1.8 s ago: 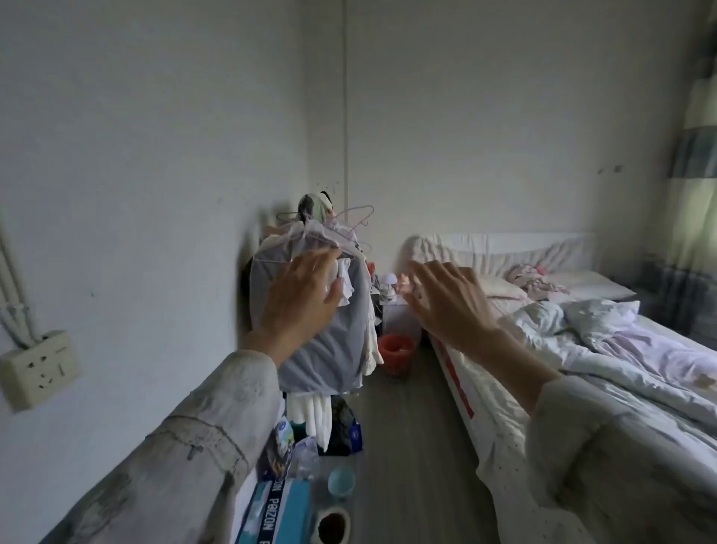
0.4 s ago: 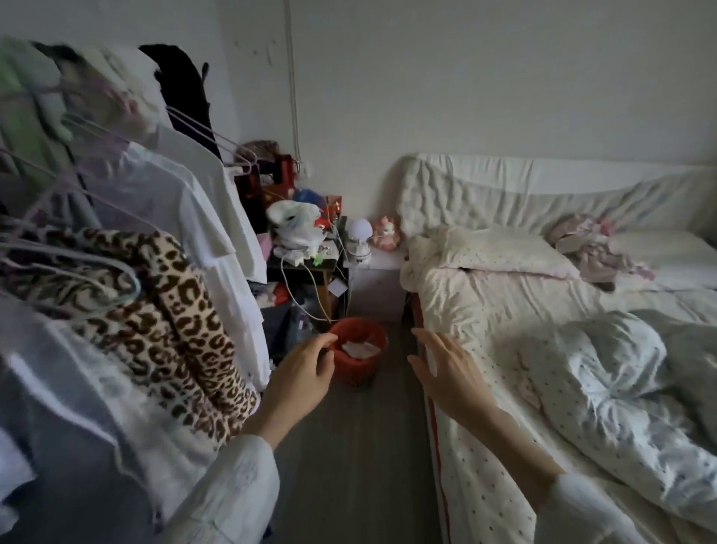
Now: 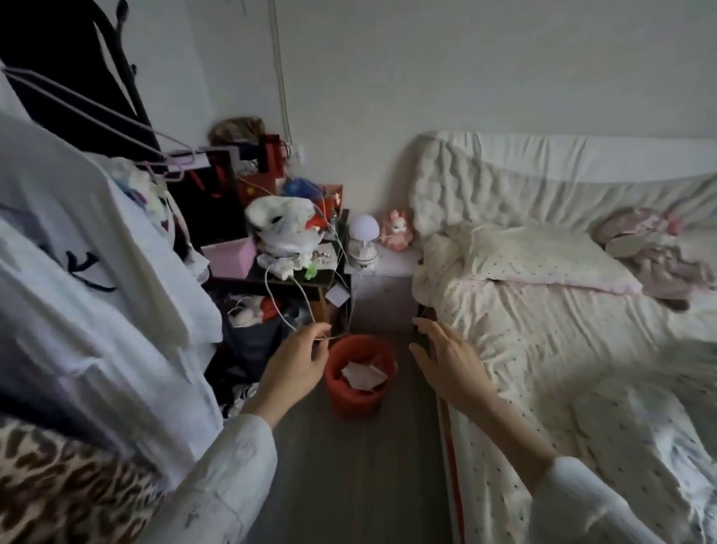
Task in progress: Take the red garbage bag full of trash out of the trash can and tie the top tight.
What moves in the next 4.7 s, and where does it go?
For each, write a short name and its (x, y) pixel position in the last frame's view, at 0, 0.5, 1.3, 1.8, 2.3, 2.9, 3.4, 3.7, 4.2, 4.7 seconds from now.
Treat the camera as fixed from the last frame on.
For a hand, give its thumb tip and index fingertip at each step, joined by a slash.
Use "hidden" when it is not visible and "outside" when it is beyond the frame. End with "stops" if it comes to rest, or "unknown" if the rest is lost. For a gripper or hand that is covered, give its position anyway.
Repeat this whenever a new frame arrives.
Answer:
left hand: (326, 338)/(331, 322) (343, 312)/(344, 303) (344, 370)/(332, 357) (336, 357)/(334, 357) (339, 353)/(327, 348) (341, 339)/(344, 337) (357, 349)/(346, 339) (355, 347)/(358, 347) (351, 364)/(350, 359) (360, 381)/(358, 369)
right hand: (410, 343)/(411, 314) (397, 304)/(395, 293) (387, 370)/(391, 360) (380, 370)/(384, 370) (400, 355)/(402, 361) (397, 348)/(396, 348) (401, 346)/(405, 352) (399, 346)/(397, 343) (383, 365)/(394, 365) (398, 370)/(399, 368)

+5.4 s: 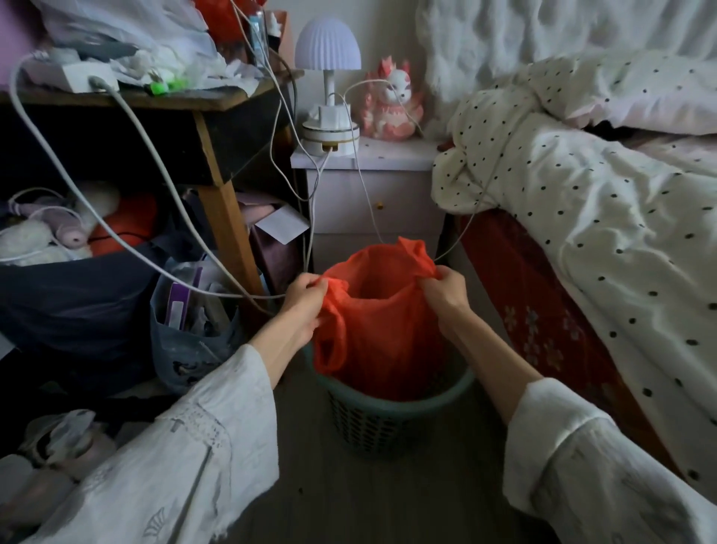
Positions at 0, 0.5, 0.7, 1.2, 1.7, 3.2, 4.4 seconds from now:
red plastic garbage bag: (378, 320) (354, 232) (297, 231) (161, 435) (253, 450) (230, 452) (232, 484)
left hand: (325, 280)/(332, 282) (289, 164)/(297, 163) (205, 138)/(211, 135) (125, 298)/(140, 290) (205, 431)/(212, 403) (125, 313)/(119, 287) (159, 374)/(170, 394)
right hand: (417, 278)/(411, 279) (397, 169)/(391, 168) (349, 156)/(343, 155) (230, 332)/(224, 333) (290, 394)/(299, 400) (254, 343)/(264, 332) (279, 356)/(279, 377)

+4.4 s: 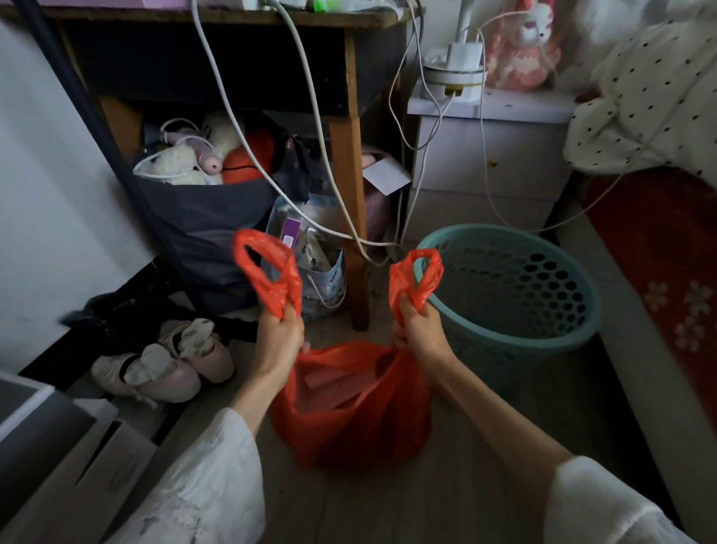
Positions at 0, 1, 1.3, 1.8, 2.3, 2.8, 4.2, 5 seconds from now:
red plastic garbage bag: (351, 402) (358, 429) (350, 429) (352, 429) (351, 424) (348, 436) (344, 441) (330, 437)
left hand: (291, 293)/(300, 311) (346, 344)/(351, 351) (346, 353)/(344, 367) (356, 362)/(349, 371) (312, 312)/(312, 299) (260, 375)/(254, 350) (316, 378)/(322, 375) (264, 380)/(271, 386)
right hand: (398, 295)/(401, 313) (367, 310)/(360, 331) (380, 305)/(360, 329) (377, 332)/(365, 323) (374, 322)/(367, 314) (384, 375)/(399, 392) (383, 380)/(384, 384) (377, 372)/(380, 393)

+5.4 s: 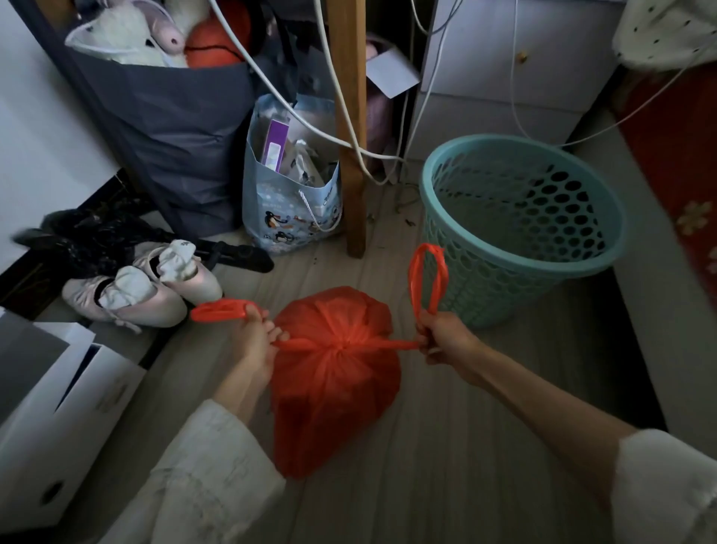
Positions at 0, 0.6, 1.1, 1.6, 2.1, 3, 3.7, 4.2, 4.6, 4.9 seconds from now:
red plastic garbage bag: (334, 370) (329, 372) (323, 376) (332, 386) (335, 372) (368, 400) (370, 394) (357, 391) (356, 386) (361, 382)
left hand: (251, 303)/(268, 314) (294, 261)/(303, 278) (293, 241)/(290, 262) (336, 309)/(327, 316) (331, 335)/(308, 351) (365, 337)/(363, 335) (357, 333)/(360, 333) (349, 320)/(345, 314) (335, 321)/(338, 321) (313, 336)/(317, 338)
right hand: (417, 310)/(420, 326) (353, 301)/(351, 302) (307, 341)/(324, 311) (325, 310)/(315, 316) (348, 316)/(351, 320) (373, 315)/(370, 307) (375, 323)/(364, 308) (365, 322)/(363, 311) (378, 312)/(381, 308) (393, 322)/(404, 322)

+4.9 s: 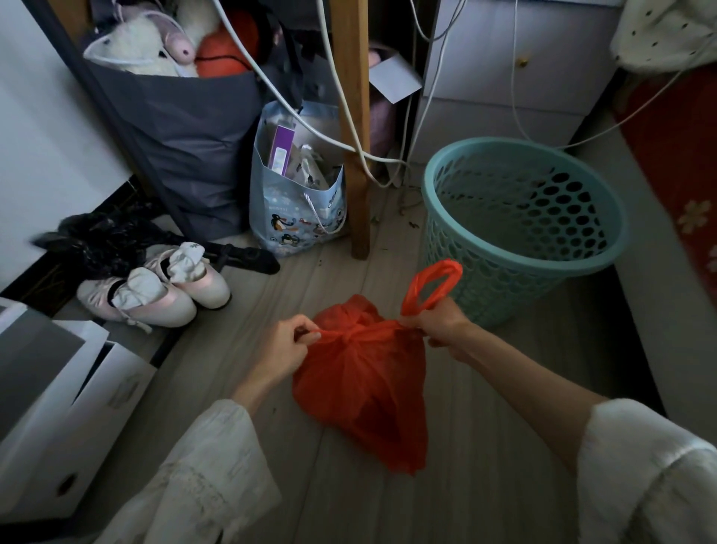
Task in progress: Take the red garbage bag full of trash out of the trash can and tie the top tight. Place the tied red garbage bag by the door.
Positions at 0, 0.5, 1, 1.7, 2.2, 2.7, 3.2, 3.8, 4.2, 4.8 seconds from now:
left hand: (317, 334)/(322, 336) (312, 326)/(323, 317) unknown
right hand: (396, 320)/(407, 320) (373, 317)/(379, 317) unknown

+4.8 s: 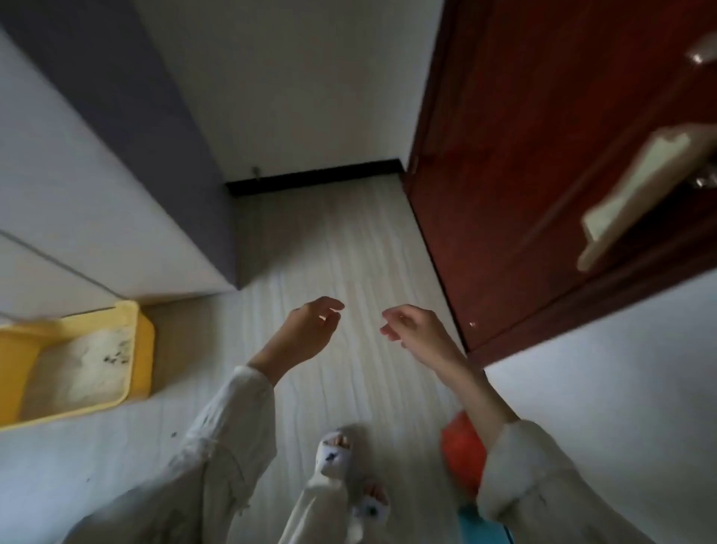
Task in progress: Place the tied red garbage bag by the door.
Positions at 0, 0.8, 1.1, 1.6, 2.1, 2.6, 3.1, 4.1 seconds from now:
left hand: (336, 308)/(344, 302) outside outside unknown
right hand: (386, 314)/(377, 318) outside outside unknown

